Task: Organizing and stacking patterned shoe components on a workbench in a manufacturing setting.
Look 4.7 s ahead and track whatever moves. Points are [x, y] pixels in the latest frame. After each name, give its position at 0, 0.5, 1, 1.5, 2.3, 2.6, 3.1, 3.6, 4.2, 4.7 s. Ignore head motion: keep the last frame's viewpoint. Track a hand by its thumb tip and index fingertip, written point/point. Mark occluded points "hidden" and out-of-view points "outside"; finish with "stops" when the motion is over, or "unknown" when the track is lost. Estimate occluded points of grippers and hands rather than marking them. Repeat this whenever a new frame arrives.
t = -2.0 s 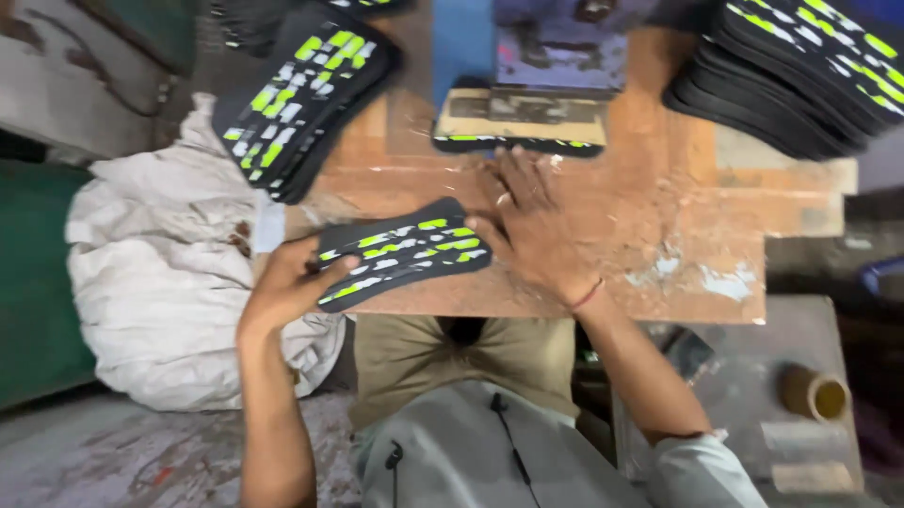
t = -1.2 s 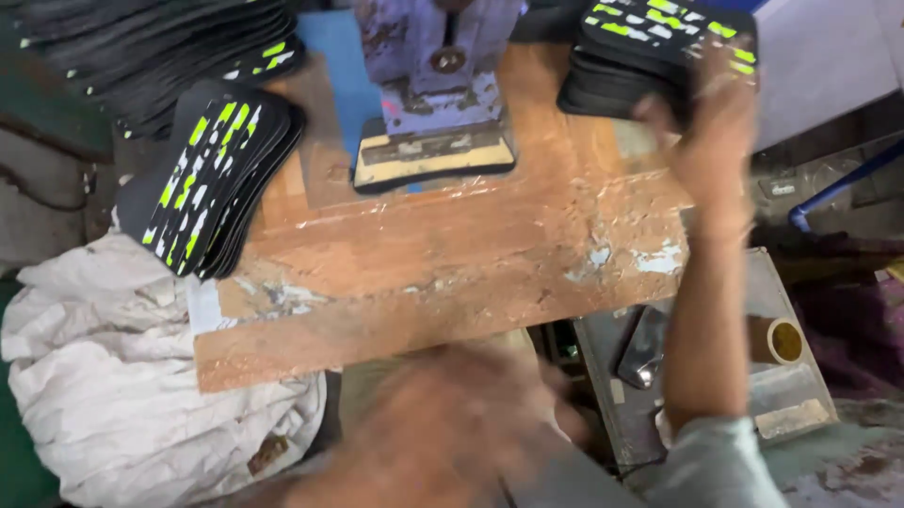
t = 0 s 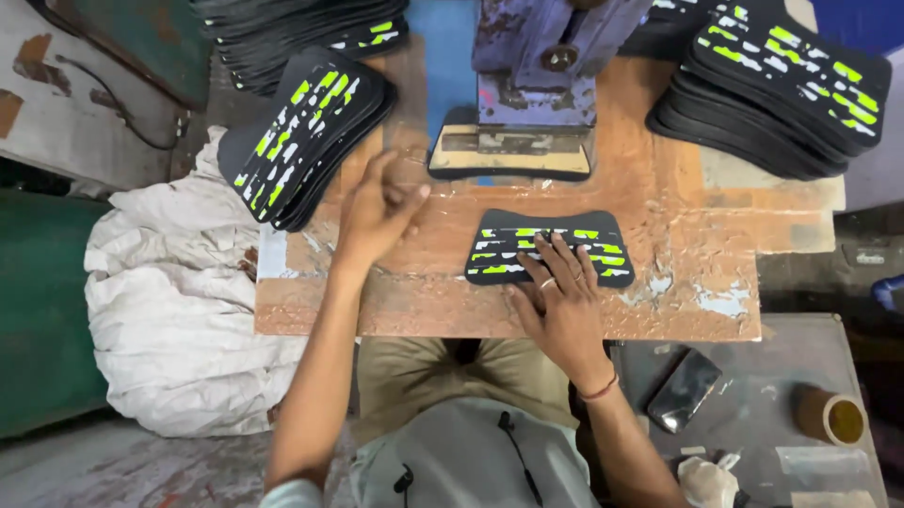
black shoe upper with green and white pattern: [508, 162] [510, 171] [389, 272] [389, 280] [295, 107] [292, 138] stops
black shoe upper with green and white pattern: [548, 248] [547, 252] [503, 151] [510, 162] [510, 162] [510, 162] [510, 162] [511, 165] [388, 274] [405, 268]
black shoe upper with green and white pattern: [791, 73] [791, 73] [791, 73] [791, 73] [794, 49] [585, 253] [562, 255] [550, 262] [591, 191] [504, 165]
left hand: [425, 194]/[394, 153] [449, 186]/[446, 153] [350, 272]/[352, 269] [348, 287]/[346, 277] [270, 149]/[238, 102] [267, 210]/[231, 188] [394, 239]/[376, 209] [446, 180]/[428, 134] [339, 288]/[337, 293] [361, 278]/[359, 276]
right hand: [511, 290]/[522, 256] [491, 330]/[506, 271] [451, 211]/[469, 153] [474, 287]/[486, 233] [778, 97]/[778, 76] [585, 298]/[579, 267] [517, 288]/[526, 263] [518, 294]/[524, 268] [517, 241]/[552, 185] [447, 234]/[461, 177]

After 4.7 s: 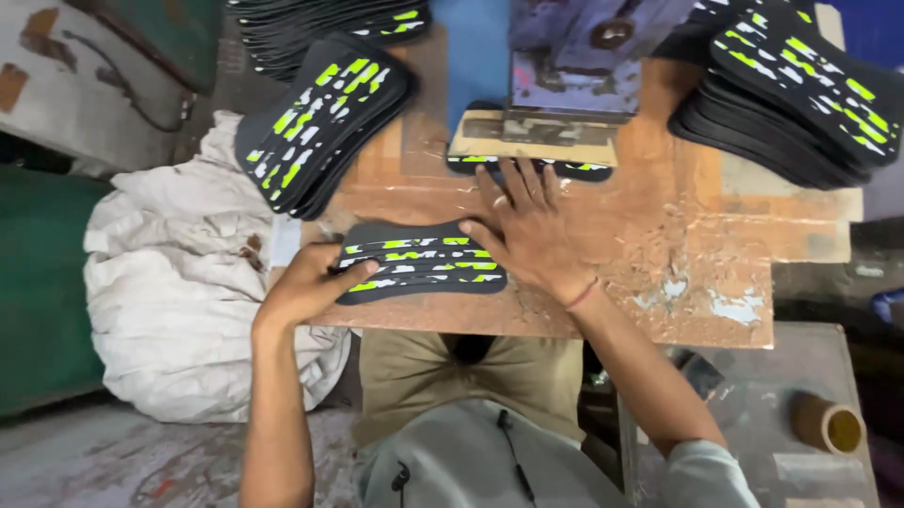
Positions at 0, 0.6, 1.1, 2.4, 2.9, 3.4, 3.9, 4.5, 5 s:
black shoe upper with green and white pattern: [421, 261] [409, 261] [313, 92] [310, 115] [310, 115] [310, 115] hidden hidden hidden
black shoe upper with green and white pattern: [531, 161] [537, 156] [537, 156] [532, 157] [410, 271] [418, 271] [322, 113] stops
black shoe upper with green and white pattern: [809, 85] [809, 85] [767, 84] [571, 252] [625, 195] [528, 158] [540, 158] stops
black shoe upper with green and white pattern: hidden hidden [811, 90] [811, 90] [811, 90] [811, 90] [811, 90] [817, 83] [571, 249]
left hand: [375, 269]/[372, 267] [357, 269]/[360, 261] [280, 136]/[228, 80] [464, 164]/[453, 123] [351, 287]/[355, 267] [369, 267]/[357, 270] [287, 131]/[233, 78] [594, 417]/[619, 387] [427, 234]/[423, 233]
right hand: [466, 229]/[484, 171] [515, 293]/[531, 245] [807, 132]/[810, 113] [532, 286]/[545, 258] [539, 245]/[582, 190] [461, 227]/[479, 168] [515, 306]/[530, 258] [816, 142]/[814, 150] [537, 289]/[549, 261]

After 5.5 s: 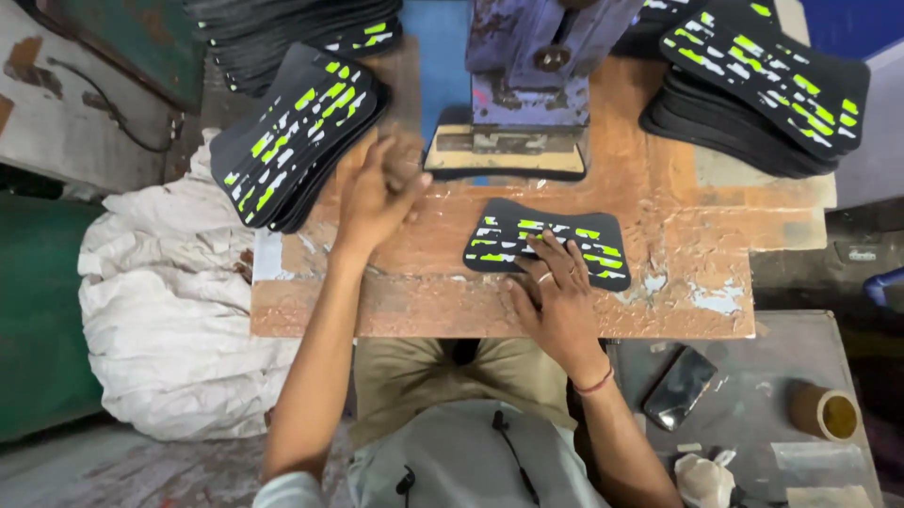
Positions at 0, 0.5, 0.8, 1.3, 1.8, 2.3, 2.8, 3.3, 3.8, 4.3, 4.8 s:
black shoe upper with green and white pattern: [506, 162] [496, 175] [387, 274] [400, 271] [378, 270] [281, 118] [283, 136] stops
black shoe upper with green and white pattern: [547, 246] [541, 250] [585, 177] [504, 158] [506, 166] [506, 166] [506, 166] [506, 166] [500, 177] [393, 280] [387, 279]
black shoe upper with green and white pattern: [767, 78] [767, 78] [767, 78] [767, 78] [767, 78] [718, 70] [561, 251] [552, 252] [549, 251] [507, 167] [503, 168]
left hand: [425, 178]/[392, 135] [433, 194]/[431, 162] [334, 298]/[332, 290] [354, 282]/[353, 282] [334, 283]/[332, 277] [259, 162]/[206, 107] [398, 243]/[386, 213] [408, 201]/[380, 156] [433, 203]/[436, 169] [347, 290]/[339, 296] [341, 290]/[340, 289]
right hand: [510, 286]/[519, 262] [480, 323]/[500, 266] [510, 227]/[544, 171] [457, 234]/[469, 178] [493, 301]/[505, 253] [743, 121]/[744, 83] [515, 293]/[529, 257] [509, 290]/[519, 261] [491, 322]/[513, 267] [441, 227]/[455, 168] [478, 297]/[484, 247]

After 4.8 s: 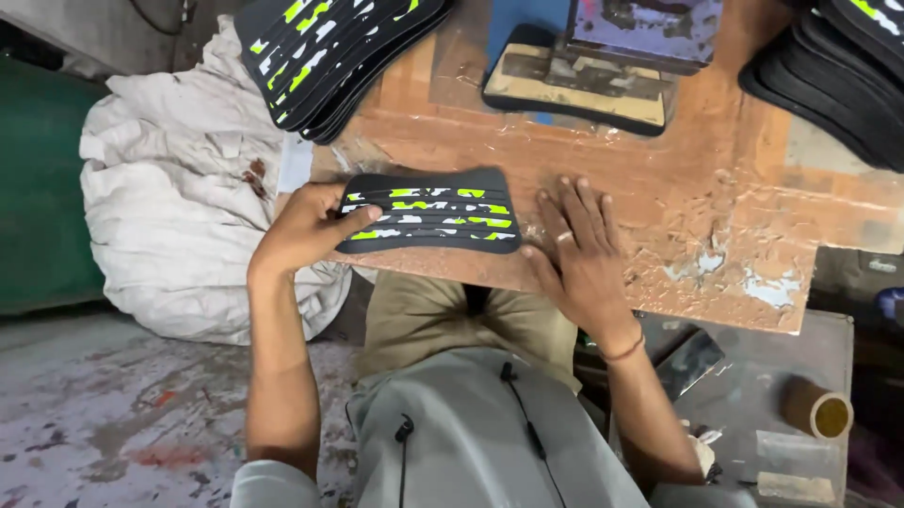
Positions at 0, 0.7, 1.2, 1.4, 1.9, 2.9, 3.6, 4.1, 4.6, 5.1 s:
black shoe upper with green and white pattern: [428, 213] outside [349, 16] [349, 16] [349, 16] [349, 16] [349, 16] hidden hidden hidden
black shoe upper with green and white pattern: [575, 102] [575, 102] [575, 102] [575, 102] [590, 98] [439, 229] [427, 229] [349, 12] stops
black shoe upper with green and white pattern: [876, 21] [876, 21] [621, 211] [618, 209] [628, 207] [591, 101] stops
black shoe upper with green and white pattern: hidden hidden outside outside outside outside outside [785, 69] [597, 212] [593, 209]
left hand: [376, 216]/[374, 215] [283, 10]/outside [430, 182]/[426, 139] [444, 181]/[432, 144] [502, 105]/[484, 51] [393, 217]/[393, 221] [376, 225]/[376, 216] [287, 49]/outside [464, 187]/[460, 154] [503, 109]/[475, 48]
right hand: [523, 249]/[542, 195] outside [582, 246]/[604, 211] [559, 247]/[577, 212] [565, 245]/[584, 210] [494, 161]/[526, 101] [552, 255]/[571, 207] [818, 138]/[820, 128] [551, 252]/[566, 218] [553, 251]/[565, 217]

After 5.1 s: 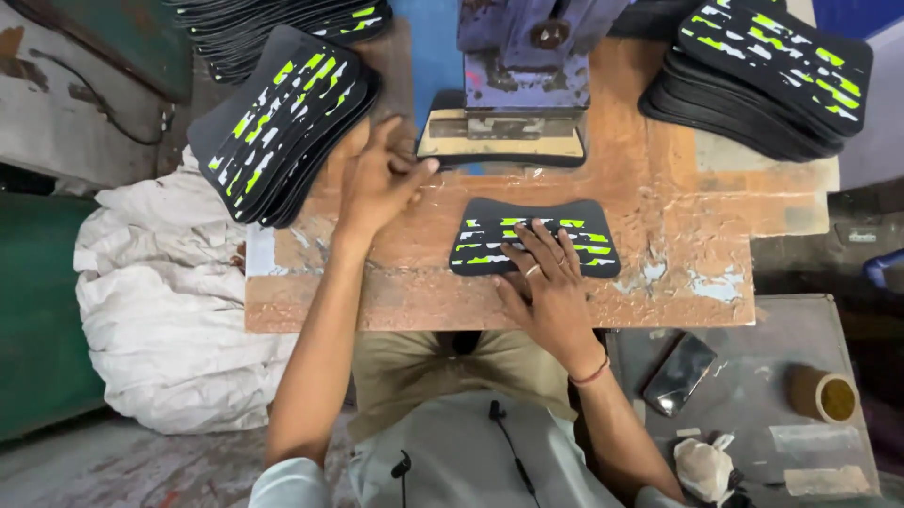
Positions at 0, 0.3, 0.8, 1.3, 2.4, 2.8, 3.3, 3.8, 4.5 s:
black shoe upper with green and white pattern: [501, 148] [504, 154] [394, 267] [386, 267] [272, 108] [272, 108] [272, 108] [272, 108] hidden
black shoe upper with green and white pattern: [534, 238] [534, 239] [503, 149] [499, 152] [499, 152] [499, 152] [508, 139] [422, 254] [263, 82]
black shoe upper with green and white pattern: [777, 56] [777, 56] [777, 56] [777, 56] [565, 228] [581, 236] [554, 258] [848, 184] [707, 180]
black shoe upper with green and white pattern: hidden hidden hidden hidden hidden hidden [615, 239] [615, 239] [508, 151]
left hand: [433, 166]/[399, 120] [446, 163]/[446, 146] [355, 277]/[353, 275] [348, 278]/[351, 273] [283, 200]/[250, 182] [394, 234]/[383, 202] [444, 161]/[430, 115] [357, 291]/[366, 256] [222, 122]/[192, 80]
right hand: [500, 284]/[505, 251] [477, 318]/[496, 260] [440, 210]/[453, 152] [464, 277]/[468, 224] [561, 273]/[570, 236] [564, 269]/[566, 235] [550, 281]/[551, 272] [856, 215]/[852, 204] [444, 213]/[459, 149]

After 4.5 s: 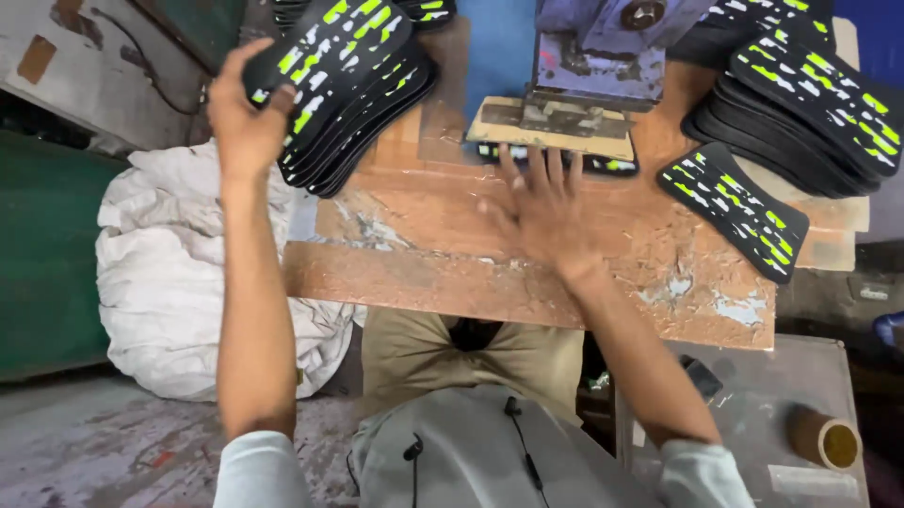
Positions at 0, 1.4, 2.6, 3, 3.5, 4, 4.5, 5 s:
black shoe upper with green and white pattern: [328, 54] [345, 90] [345, 90] [345, 90] [345, 90] [345, 90] hidden hidden
black shoe upper with green and white pattern: [734, 210] [734, 210] [576, 239] [576, 236] [546, 152] [535, 159] stops
black shoe upper with green and white pattern: [555, 151] [558, 145] [558, 145] [549, 161] [426, 247] [415, 255] [321, 98] [339, 90]
black shoe upper with green and white pattern: [819, 96] [819, 96] [819, 96] [819, 96] [819, 96] [819, 96] [819, 96] [611, 249]
left hand: [281, 88]/[260, 42] [372, 151]/[335, 36] [464, 164]/[441, 117] [474, 171]/[478, 139] [377, 255]/[367, 261] [364, 264]/[364, 262] [281, 138]/[275, 118] [381, 203]/[369, 175]
right hand: [480, 206]/[504, 145] [587, 263]/[601, 223] [534, 274]/[549, 238] [512, 304]/[537, 250] [477, 206]/[499, 152] [507, 288]/[520, 239] [776, 152]/[871, 111] [588, 286]/[606, 256]

